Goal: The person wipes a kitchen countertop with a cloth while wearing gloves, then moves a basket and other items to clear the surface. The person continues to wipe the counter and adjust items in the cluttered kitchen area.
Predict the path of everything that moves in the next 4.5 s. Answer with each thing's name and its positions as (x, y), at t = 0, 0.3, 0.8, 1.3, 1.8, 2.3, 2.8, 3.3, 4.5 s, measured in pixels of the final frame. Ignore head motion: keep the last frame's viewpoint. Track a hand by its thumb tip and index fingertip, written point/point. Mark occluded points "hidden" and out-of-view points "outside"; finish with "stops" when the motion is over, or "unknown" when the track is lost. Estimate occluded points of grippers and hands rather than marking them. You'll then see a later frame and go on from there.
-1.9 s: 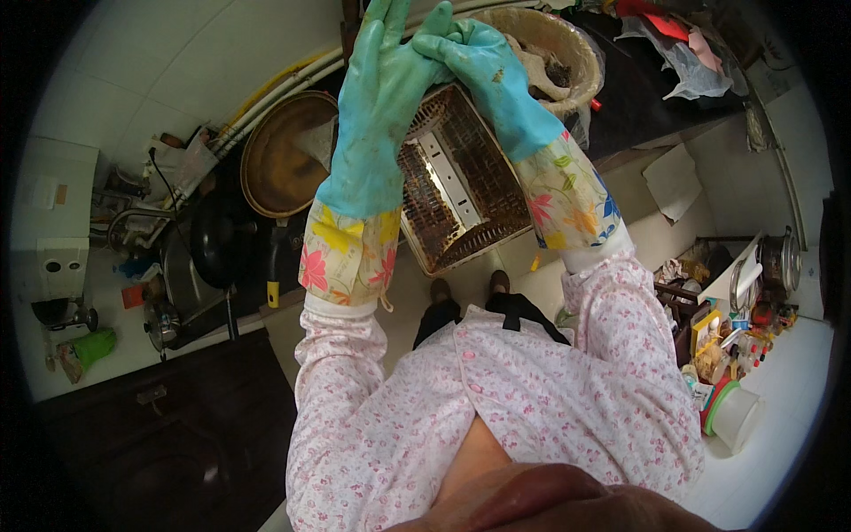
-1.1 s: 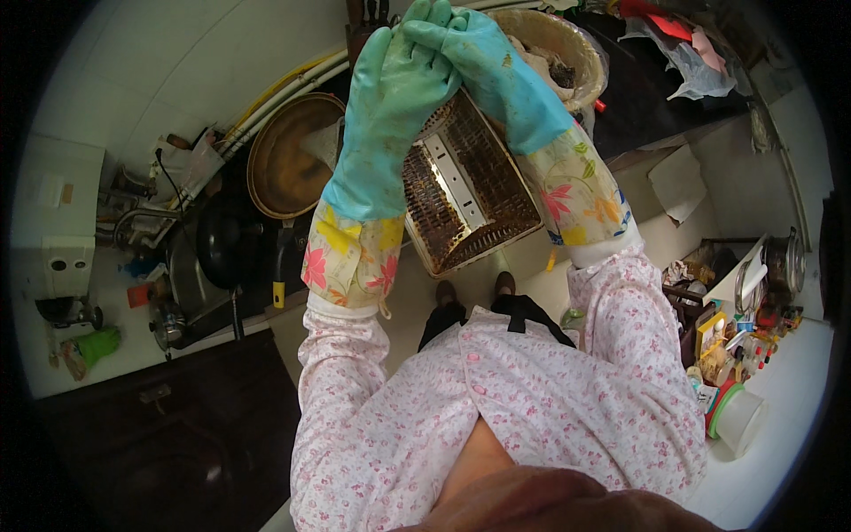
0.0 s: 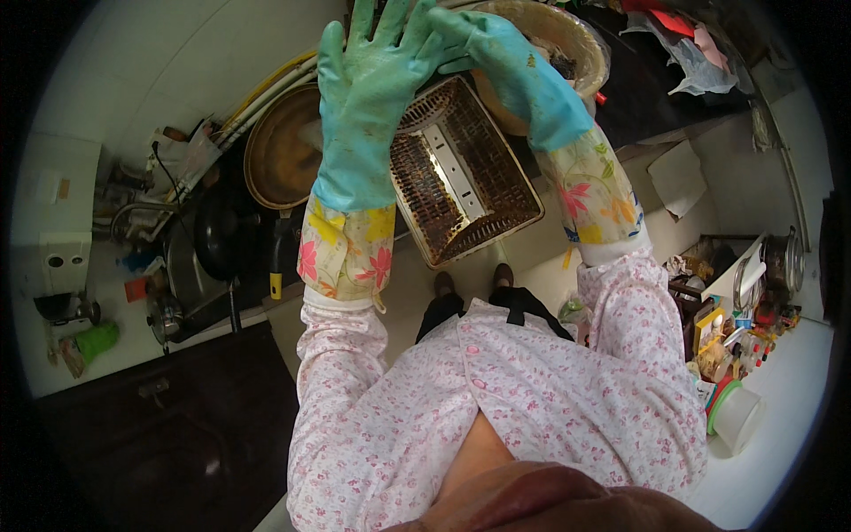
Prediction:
left hand: (418, 42)/outside (333, 30)/outside (367, 22)/outside (355, 21)/outside (345, 26)/outside (305, 45)/(309, 4) (387, 58)/(395, 7) (332, 50)/(352, 8) (363, 39)/(369, 7)
right hand: (442, 27)/(424, 29) (428, 29)/(416, 45) (429, 40)/(424, 58) (413, 43)/(405, 55) (403, 33)/(399, 31) (380, 92)/(390, 117) (384, 102)/(387, 132) (392, 108)/(391, 135) (413, 59)/(408, 65)

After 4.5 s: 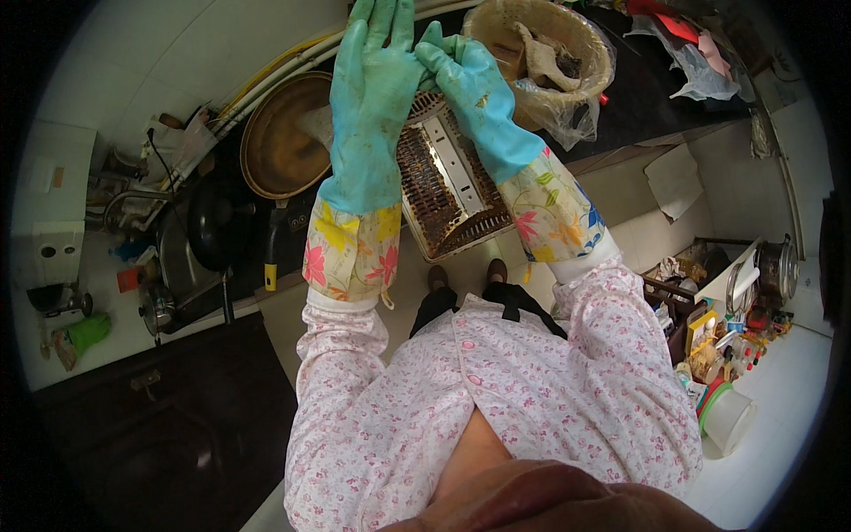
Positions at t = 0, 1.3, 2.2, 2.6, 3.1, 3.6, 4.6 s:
left hand: (372, 26)/outside (334, 40)/(338, 2) (362, 13)/outside (349, 6)/outside (300, 36)/(308, 4) (307, 97)/(293, 72) (363, 51)/(358, 25)
right hand: (422, 49)/(416, 56) (394, 83)/(392, 97) (389, 108)/(393, 131) (396, 139)/(398, 162) (464, 135)/(456, 137) (586, 179)/(574, 176) (613, 196)/(608, 187)

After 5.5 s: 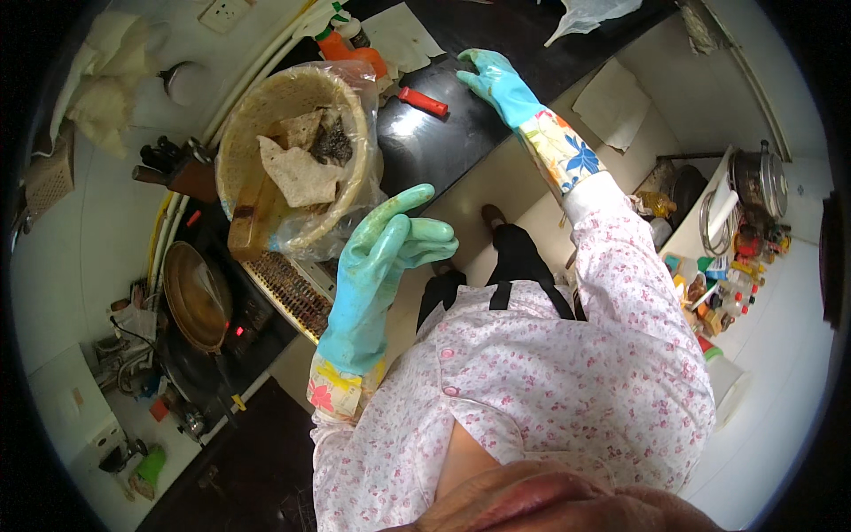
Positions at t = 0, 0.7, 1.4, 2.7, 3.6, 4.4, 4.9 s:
left hand: (400, 219)/(423, 195) (436, 116)/(435, 101) (482, 118)/(483, 102) (591, 125)/(597, 123) (600, 128)/(606, 127) (591, 141)/(597, 139) (581, 138)/(585, 137)
right hand: (458, 76)/(461, 55) (474, 84)/(473, 66) (553, 148)/(554, 140) (580, 205)/(584, 198) (621, 208)/(626, 201) (629, 206)/(633, 199) (624, 194)/(627, 187)

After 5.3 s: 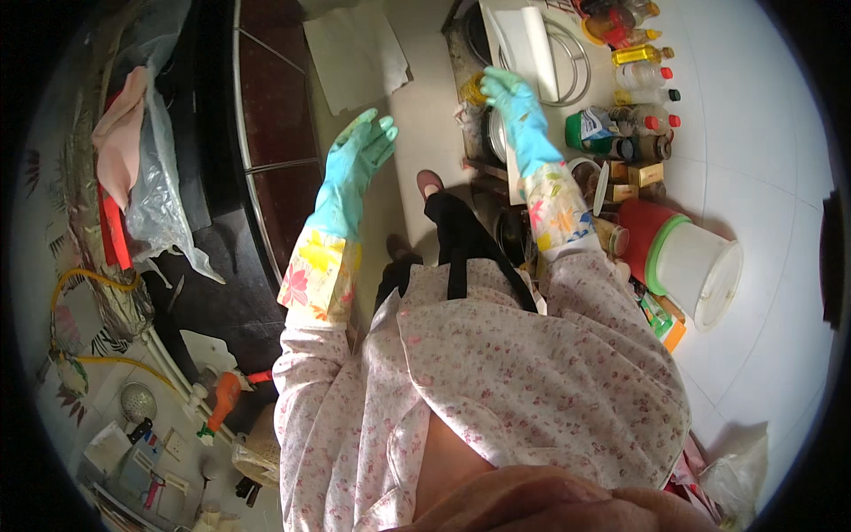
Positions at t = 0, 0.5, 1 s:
left hand: (365, 122)/(374, 112) (382, 103)/(390, 99) (359, 163)/(366, 159)
right hand: (489, 85)/(490, 74) (517, 66)/(516, 57) (442, 160)/(454, 144)

